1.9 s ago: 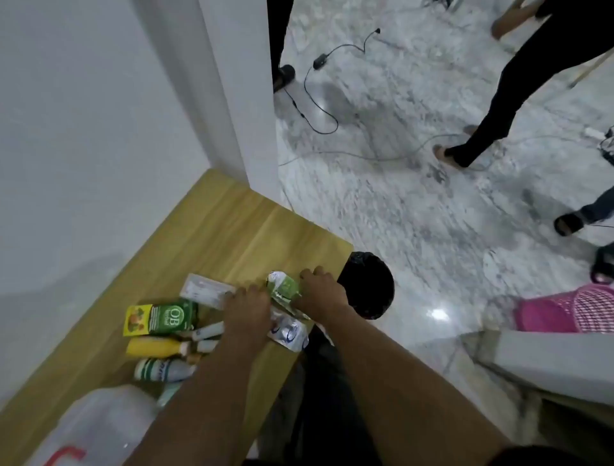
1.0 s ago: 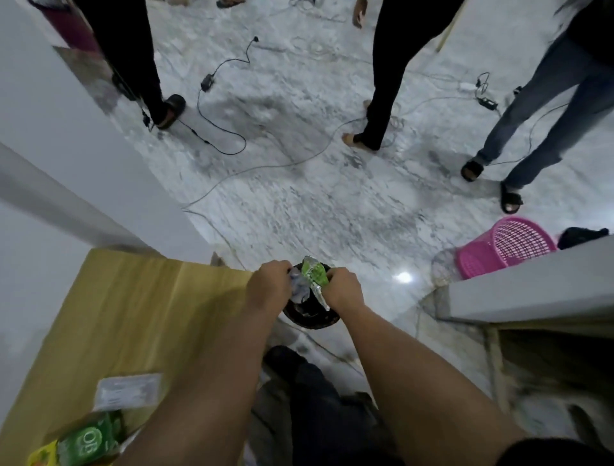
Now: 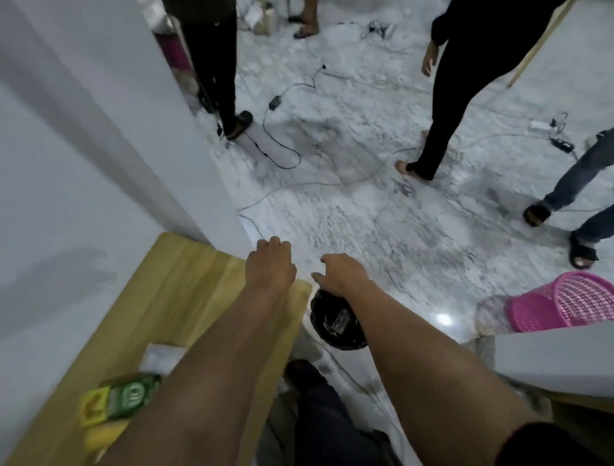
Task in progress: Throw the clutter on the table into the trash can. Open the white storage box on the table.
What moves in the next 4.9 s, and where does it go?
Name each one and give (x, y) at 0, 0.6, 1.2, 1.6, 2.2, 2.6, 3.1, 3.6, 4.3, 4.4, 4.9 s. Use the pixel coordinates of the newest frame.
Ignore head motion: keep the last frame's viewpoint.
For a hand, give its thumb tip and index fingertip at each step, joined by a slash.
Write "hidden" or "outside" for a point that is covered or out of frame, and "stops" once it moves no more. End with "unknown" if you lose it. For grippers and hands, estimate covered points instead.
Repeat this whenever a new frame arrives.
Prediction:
left hand: (288, 263)/(283, 256) outside outside outside outside outside outside outside outside outside outside
right hand: (313, 273)/(325, 264) outside outside outside outside outside outside outside outside outside outside/(69, 442)

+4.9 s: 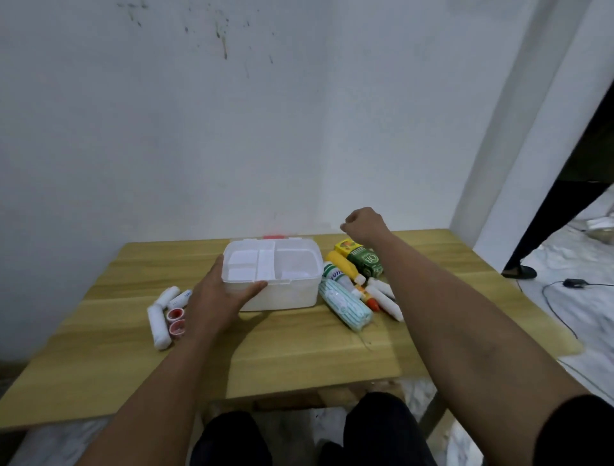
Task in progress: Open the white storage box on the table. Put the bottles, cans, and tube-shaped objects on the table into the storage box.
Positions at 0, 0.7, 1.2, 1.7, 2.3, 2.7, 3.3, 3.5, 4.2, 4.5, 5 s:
green and yellow carton: (360, 257) (354, 251) (310, 239) (287, 266) (284, 272) stops
clear flat plastic case: (401, 271) (401, 271) (401, 271) (401, 271) (401, 271) (401, 271) (393, 268) (391, 265) (301, 253) (286, 261) (285, 271)
right hand: (344, 227)/(348, 228) (367, 266)/(369, 251) (328, 245)/(323, 224) (294, 275)/(289, 259) (273, 251)/(278, 243) (287, 235)/(286, 234) (396, 276)/(402, 267) (404, 274)/(406, 276) (317, 261)/(309, 242) (295, 272)/(289, 252) (272, 246)/(280, 245)

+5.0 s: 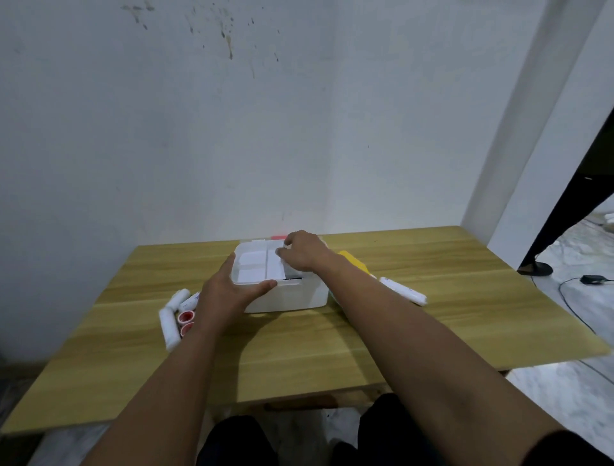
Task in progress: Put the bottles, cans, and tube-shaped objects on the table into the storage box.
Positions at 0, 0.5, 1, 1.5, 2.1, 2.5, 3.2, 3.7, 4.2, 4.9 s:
green-striped cotton roll pack: (354, 305) (354, 305) (354, 305) (354, 300) (308, 269) hidden hidden hidden hidden hidden
white bottle with green label: (348, 278) (348, 278) (348, 278) (348, 278) (348, 278) (348, 278) (348, 278) (348, 278) (340, 279) (334, 224)
right hand: (281, 248)/(289, 246) (266, 249)/(276, 256) (351, 256)/(348, 254) (360, 317)/(365, 287) (329, 255)/(321, 249) (294, 279)/(291, 272) (279, 261)/(283, 249) (335, 233)/(325, 227) (353, 283)/(349, 270) (343, 207)/(340, 199)

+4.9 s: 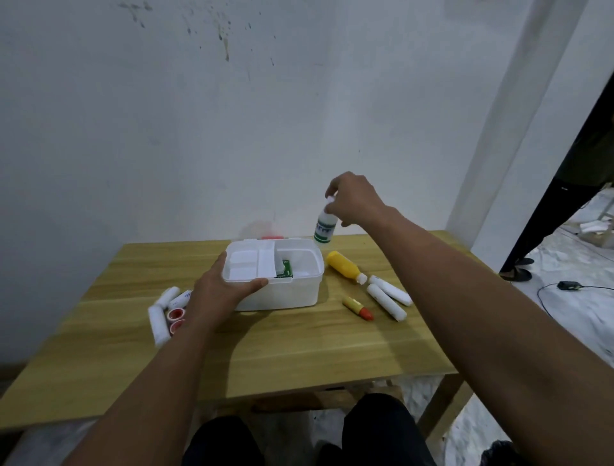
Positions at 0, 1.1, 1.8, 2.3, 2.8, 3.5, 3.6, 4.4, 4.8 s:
white bottle with green label: (326, 223) (303, 256) stops
yellow bottle with white cap: (345, 266) (345, 266) (344, 254) (310, 242) (302, 267) stops
small orange tube with red cap: (358, 307) (358, 307) (358, 307) (358, 307) (358, 307) (358, 307) (313, 371) (294, 256) (289, 270)
right hand: (334, 207)/(331, 200) (343, 239)/(341, 233) (352, 238)/(350, 235) (307, 224)/(305, 211) (302, 258)/(296, 251) (287, 354)/(304, 330) (289, 360)/(301, 339) (291, 256)/(292, 243) (300, 256)/(290, 251)

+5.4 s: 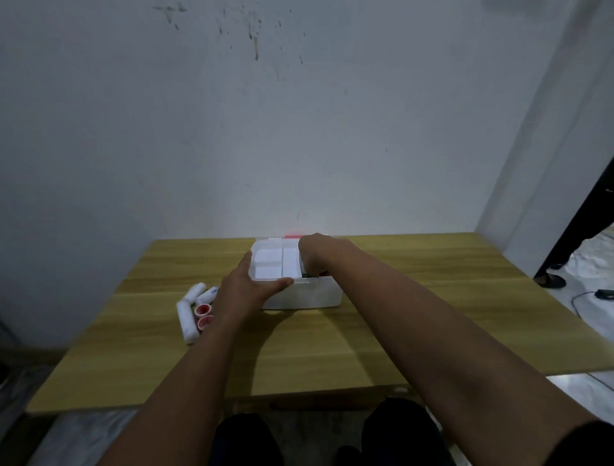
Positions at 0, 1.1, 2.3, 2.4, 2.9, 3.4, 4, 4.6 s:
pair of white tubes: hidden (403, 300) (334, 241) (333, 245) (332, 261) (321, 270) stops
left hand: (290, 279)/(255, 250) (293, 278)/(261, 251) (291, 279)/(258, 250) (293, 278)/(254, 250) (291, 279)/(258, 250) (294, 278)/(259, 252) (287, 277)/(264, 250) (217, 297)/(199, 289)
right hand: (314, 263)/(310, 258) (387, 308)/(394, 281) (327, 241)/(333, 220) (326, 248)/(331, 227) (323, 266)/(332, 247) (325, 261)/(340, 241) (317, 286)/(324, 245) (321, 287)/(330, 241)

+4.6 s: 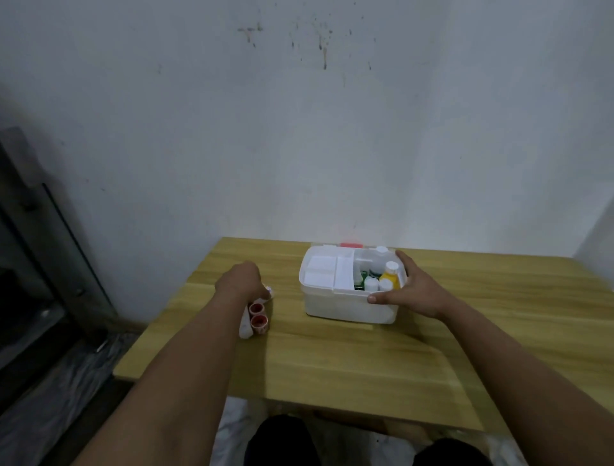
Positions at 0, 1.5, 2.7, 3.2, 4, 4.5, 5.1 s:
pair of short white gauze rolls: (264, 291) (326, 259) stops
long white gauze roll: (246, 325) hidden (313, 249) (345, 269) stops
pair of red tape rolls: (258, 317) (258, 317) (258, 317) (260, 318) (263, 319) (265, 298) (324, 284)
left hand: (270, 298)/(254, 288) (296, 238)/(298, 235) (313, 231)/(307, 230) (347, 253)/(335, 253) (263, 329)/(265, 301) (269, 313)/(269, 291) (335, 282)/(319, 274)

